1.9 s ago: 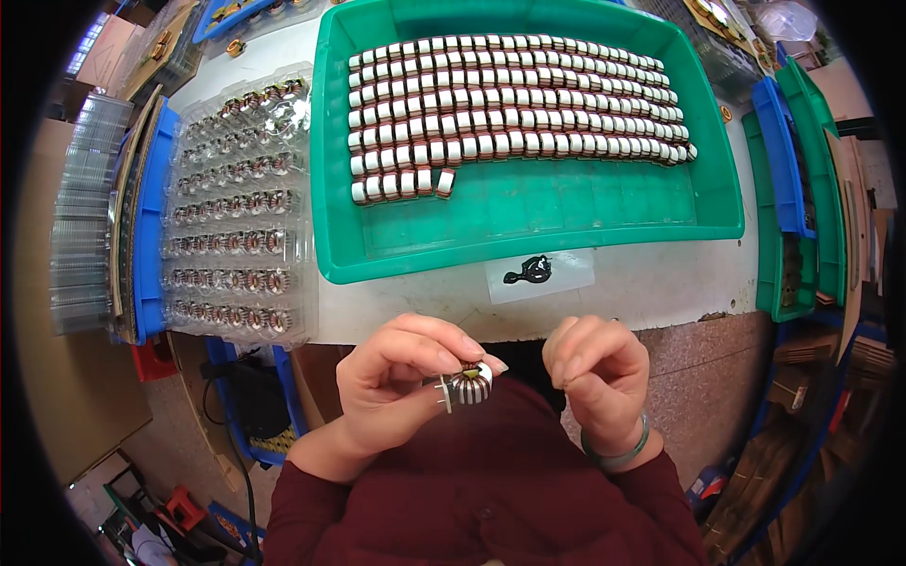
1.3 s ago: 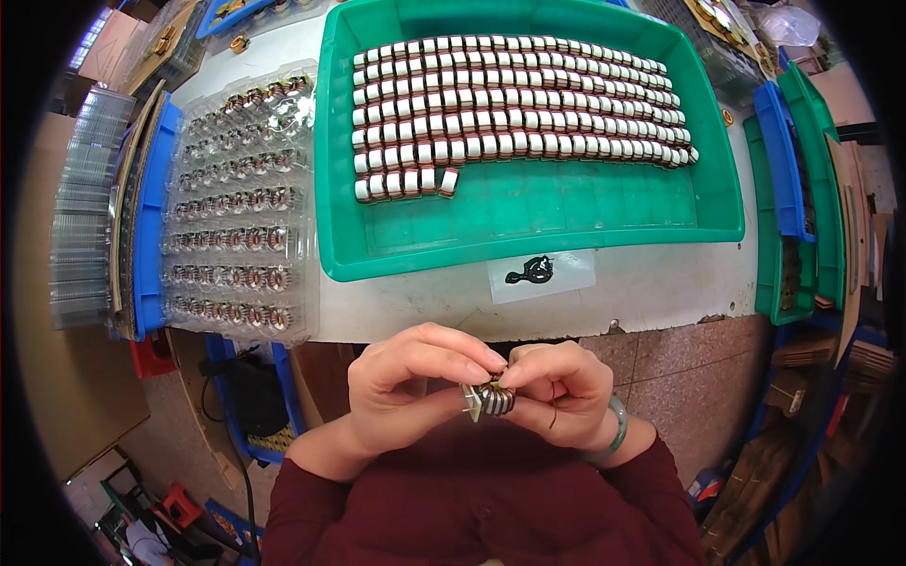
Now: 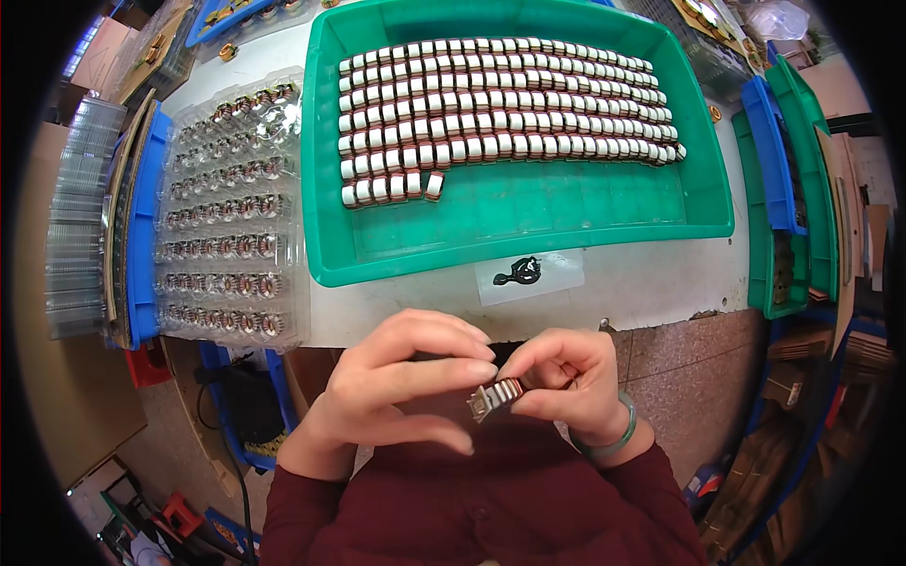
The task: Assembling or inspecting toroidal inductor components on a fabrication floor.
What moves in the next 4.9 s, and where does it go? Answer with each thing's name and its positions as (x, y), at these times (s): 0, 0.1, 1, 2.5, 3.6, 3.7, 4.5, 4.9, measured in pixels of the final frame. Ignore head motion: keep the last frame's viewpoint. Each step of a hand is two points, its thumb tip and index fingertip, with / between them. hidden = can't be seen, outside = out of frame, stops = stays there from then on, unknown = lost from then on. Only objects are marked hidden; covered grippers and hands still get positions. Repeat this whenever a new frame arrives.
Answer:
copper-wound toroidal inductor on base: (495, 398) (495, 398) (496, 396) (174, 121) (207, 116) stops
copper-wound toroidal inductor on base: (433, 184) (433, 184) (433, 184) (433, 184) (433, 184) (433, 184) (470, 157) (459, 212)
thin copper wire applicator: (571, 383) (576, 394) (572, 442) (588, 286) (582, 284) (582, 284) hidden hidden
left hand: (485, 421)/(495, 387) (480, 417)/(478, 386) (470, 406)/(471, 409) (174, 112)/(172, 107) (211, 103)/(209, 107) (211, 105)/(210, 108) (446, 189)/(446, 186) (459, 234)/(462, 217)
right hand: (508, 405)/(506, 374) (502, 407)/(506, 381) (488, 410)/(503, 398) (592, 291)/(597, 293) unknown

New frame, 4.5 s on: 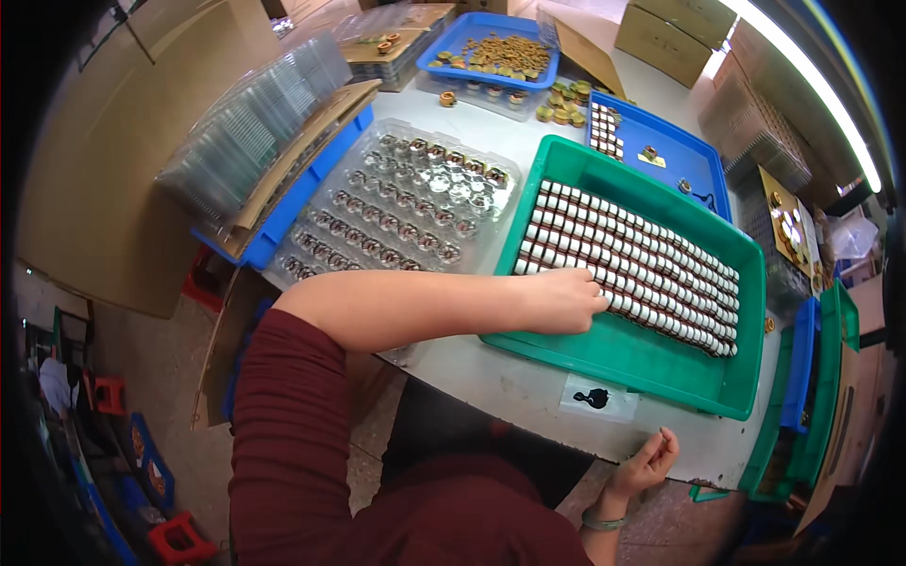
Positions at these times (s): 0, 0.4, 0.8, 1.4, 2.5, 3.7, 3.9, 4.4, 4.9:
copper-wound toroidal inductor on base: (600, 301) (603, 337) (561, 447) (563, 455) (561, 451) (557, 451) (552, 439) stops
thin copper wire applicator: hidden hidden hidden hidden (585, 500) (623, 443) (620, 425) (608, 422) (606, 420)
left hand: (571, 315)/(571, 312) (589, 350)/(597, 340) (552, 461)/(564, 430) (552, 471)/(564, 445) (558, 454)/(577, 440) (544, 464)/(558, 443) (542, 455)/(555, 430) stops
right hand: (657, 437)/(660, 428) (661, 444)/(664, 433) (555, 464)/(585, 439) (552, 470)/(579, 446) (539, 471)/(562, 457) (620, 452)/(624, 442) (618, 436)/(621, 430) (608, 429)/(615, 427) (606, 428)/(610, 426)

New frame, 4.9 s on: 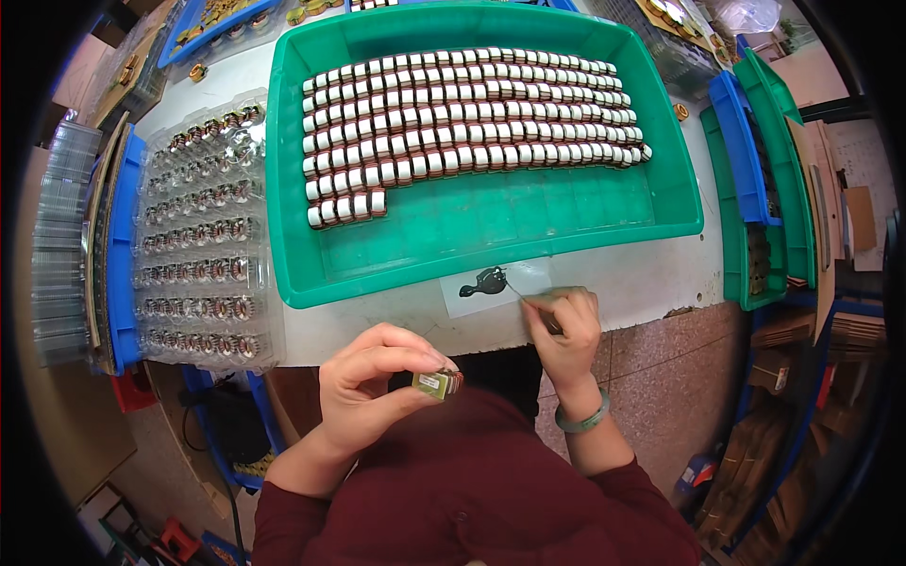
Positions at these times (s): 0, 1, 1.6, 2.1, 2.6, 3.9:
copper-wound toroidal inductor on base: (437, 381) (435, 391) (427, 415) (428, 417) (428, 418) hidden
thin copper wire applicator: (524, 299) (527, 353) (476, 427) hidden hidden (524, 301)
left hand: (439, 399)/(436, 370) (437, 404)/(425, 384) (426, 429)/(413, 426) unknown
right hand: (529, 307)/(531, 303) (515, 363)/(527, 357) (471, 423)/(483, 423) unknown

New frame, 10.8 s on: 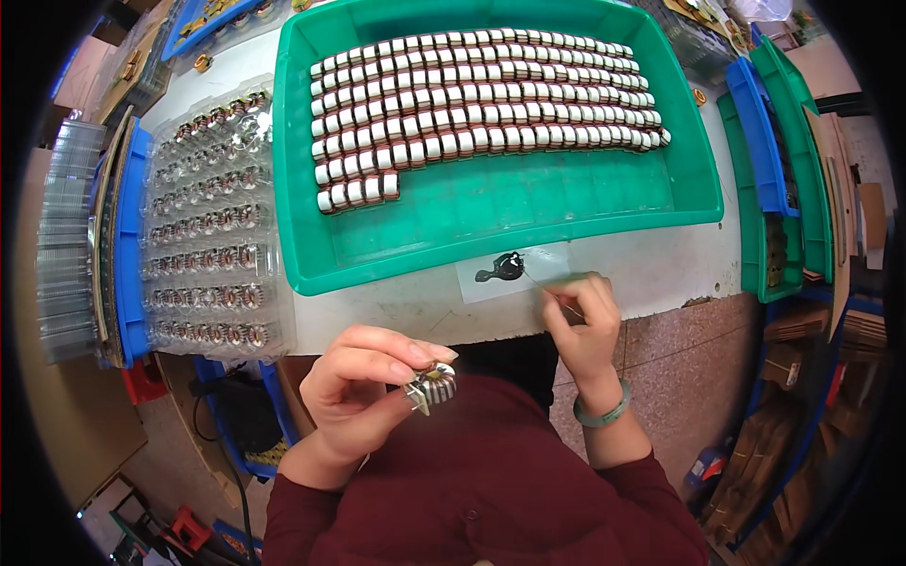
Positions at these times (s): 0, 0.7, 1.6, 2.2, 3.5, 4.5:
copper-wound toroidal inductor on base: (432, 386) (443, 402) (436, 398) (432, 395) (432, 382) (462, 393)
thin copper wire applicator: (544, 290) (513, 404) (521, 388) (525, 378) (513, 382) hidden
left hand: (429, 395)/(405, 379) (434, 407)/(417, 399) unknown
right hand: (549, 298)/(554, 298) (505, 398)/(514, 402) unknown

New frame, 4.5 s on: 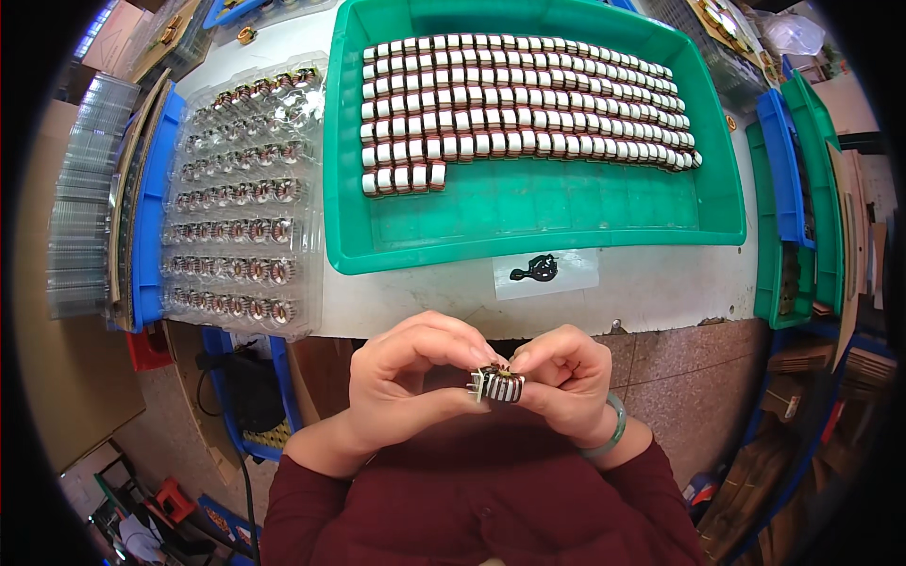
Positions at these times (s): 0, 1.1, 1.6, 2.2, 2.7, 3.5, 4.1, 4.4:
copper-wound toroidal inductor on base: (497, 383) (515, 390) (514, 385) (508, 351) (188, 162) (198, 105) stops
thin copper wire applicator: hidden hidden (633, 424) (537, 426) (625, 273) hidden hidden (625, 287)
left hand: (485, 403)/(479, 367) (487, 399)/(493, 406) (494, 402)/(491, 396) (478, 352)/(482, 352) (214, 162)/(204, 158) (211, 87)/(210, 89) (243, 82)/(244, 69) (443, 186)/(447, 177)
right hand: (501, 400)/(510, 361) (514, 399)/(512, 372) (509, 397)/(528, 382) (500, 373)/(521, 355) (615, 293)/(610, 280) (640, 291)/(627, 295) (637, 292)/(630, 287) (625, 294)/(627, 280)

